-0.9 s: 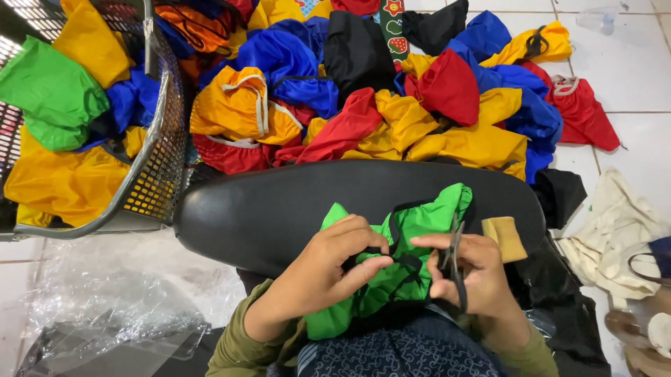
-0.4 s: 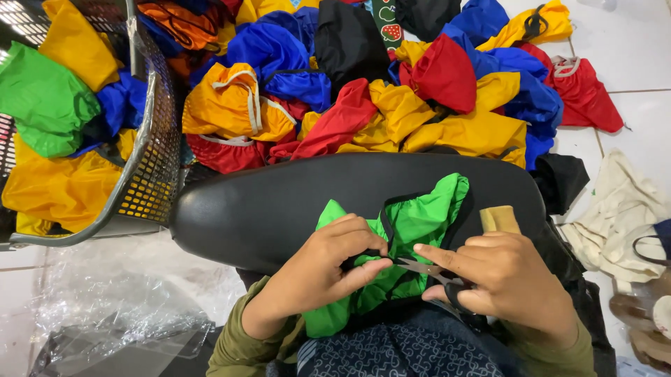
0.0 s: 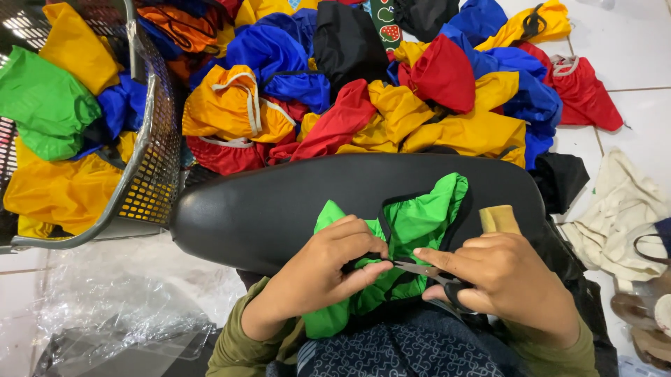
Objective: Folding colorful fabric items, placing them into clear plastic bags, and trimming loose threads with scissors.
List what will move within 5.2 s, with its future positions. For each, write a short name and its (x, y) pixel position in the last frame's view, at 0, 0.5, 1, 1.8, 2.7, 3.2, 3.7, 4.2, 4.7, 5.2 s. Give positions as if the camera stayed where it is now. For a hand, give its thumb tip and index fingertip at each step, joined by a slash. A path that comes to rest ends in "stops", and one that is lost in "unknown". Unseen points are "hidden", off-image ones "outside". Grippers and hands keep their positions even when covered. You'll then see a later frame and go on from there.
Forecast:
green fabric cover with black trim: (398, 247) (405, 248) (381, 241) (379, 254) (398, 263) (406, 196) (392, 245) (411, 226) (380, 245) (347, 221)
black-handled scissors: (440, 278) (458, 258) (487, 252) (542, 217) (426, 235) (659, 260) (589, 214) (650, 244) (541, 245) (433, 197)
left hand: (388, 267)/(388, 255) (392, 273)/(396, 257) (330, 240)/(349, 218) (288, 212)/(250, 236) (361, 211)/(383, 190) (239, 239)/(231, 213) (245, 233)/(248, 244) (320, 240)/(321, 216) (342, 238)/(362, 207) (365, 189)/(376, 171)
right hand: (444, 279)/(418, 251) (424, 291)/(418, 236) (447, 270)/(461, 283) (519, 225)/(498, 226) (396, 234)/(413, 209) (624, 240)/(620, 254) (568, 214)/(549, 218) (622, 233)/(601, 249) (497, 257)/(497, 231) (400, 206)/(399, 191)

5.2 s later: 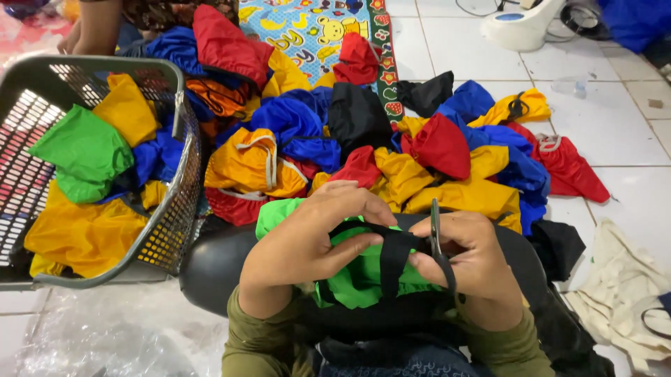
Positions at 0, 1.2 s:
green fabric cover with black trim: (362, 267) (346, 164)
black-handled scissors: (438, 249) (389, 154)
left hand: (380, 237)/(391, 223) (349, 135)/(346, 126)
right hand: (409, 257)/(408, 243) (365, 173)/(385, 144)

